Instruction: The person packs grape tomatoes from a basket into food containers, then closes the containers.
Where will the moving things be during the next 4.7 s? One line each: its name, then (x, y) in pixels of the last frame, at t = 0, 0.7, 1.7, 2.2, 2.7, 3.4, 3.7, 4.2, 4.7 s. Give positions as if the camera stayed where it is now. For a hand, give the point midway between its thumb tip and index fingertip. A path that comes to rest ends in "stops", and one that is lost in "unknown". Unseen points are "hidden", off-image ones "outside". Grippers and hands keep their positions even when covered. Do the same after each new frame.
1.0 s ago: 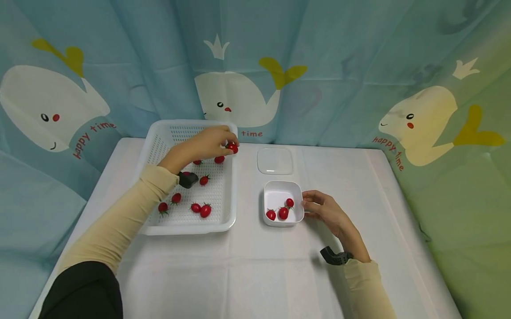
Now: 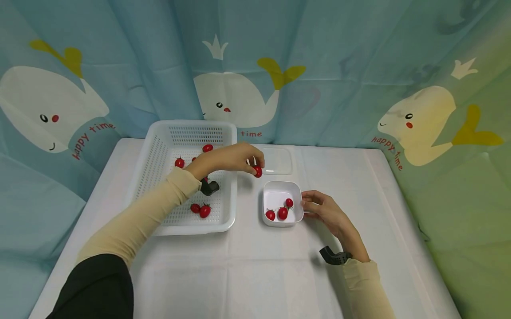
red grape tomato: (257, 171) (275, 185) (278, 205) (278, 207) (276, 207) (268, 205) stops
left hand: (258, 173) (277, 186) (279, 206) (279, 208) (281, 205) (278, 193) (270, 188) (251, 184) (226, 175)

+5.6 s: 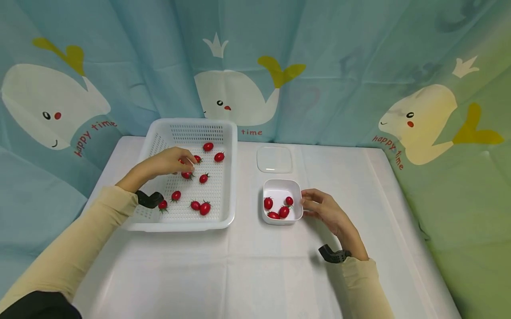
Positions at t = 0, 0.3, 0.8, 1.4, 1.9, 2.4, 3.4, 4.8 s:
red grape tomato: (187, 175) (187, 175) (188, 176) (188, 175) (191, 172) (200, 166) (236, 169) (282, 193)
left hand: (194, 167) (190, 167) (187, 171) (188, 174) (192, 171) (202, 167) (236, 170) (285, 197)

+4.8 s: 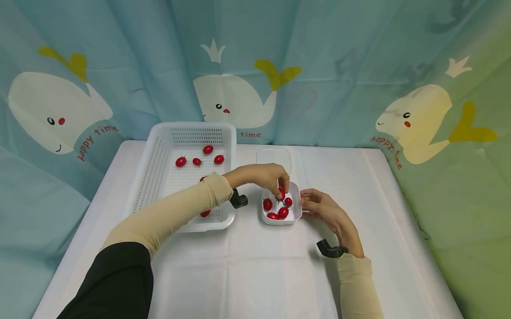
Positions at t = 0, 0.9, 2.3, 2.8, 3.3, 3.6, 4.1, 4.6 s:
red grape tomato: (280, 193) (279, 204) stops
left hand: (283, 197) (280, 207) (282, 179) (249, 145) (206, 140) (190, 143) (180, 150) (182, 159)

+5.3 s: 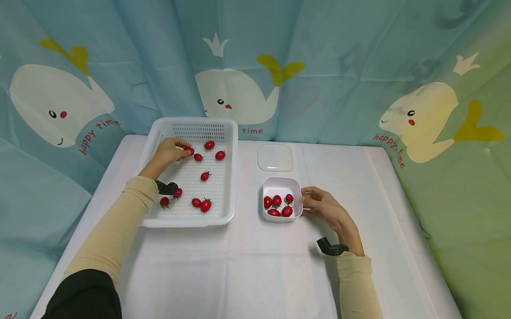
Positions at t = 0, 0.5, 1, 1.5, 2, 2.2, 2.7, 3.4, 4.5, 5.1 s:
red grape tomato: (189, 152) (197, 149) (213, 149) (231, 153) (251, 157) (257, 162) (270, 173) (282, 190) (286, 198) (285, 199)
left hand: (189, 150) (199, 148) (215, 148) (234, 151) (253, 157) (260, 161) (273, 173) (284, 190) (285, 198) (286, 192)

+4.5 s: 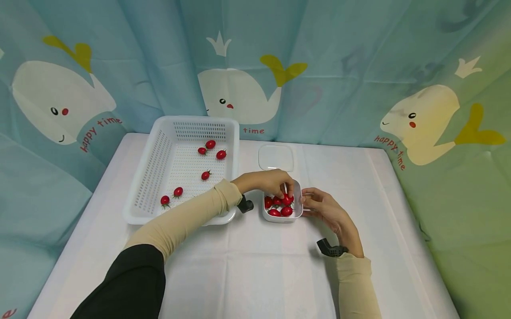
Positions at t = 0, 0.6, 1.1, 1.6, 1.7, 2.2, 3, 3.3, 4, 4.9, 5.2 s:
red grape tomato: (221, 154) (221, 154) (221, 154) hidden hidden hidden (224, 153) (223, 154) (223, 153) (219, 145) (222, 143)
left hand: (286, 198) (287, 193) (276, 184) (253, 163) (248, 160) (232, 147) (225, 154) (223, 154) (223, 154) (221, 145) (225, 142)

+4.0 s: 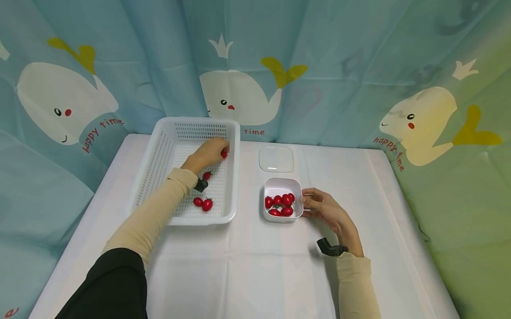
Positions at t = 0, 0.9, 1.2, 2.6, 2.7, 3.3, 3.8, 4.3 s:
red grape tomato: (224, 153) (220, 146) (223, 144) (267, 168) (270, 172) (279, 185) (281, 196) (280, 203)
left hand: (224, 154) (222, 145) (227, 143) (273, 166) (274, 169) (285, 183) (285, 194) (285, 199)

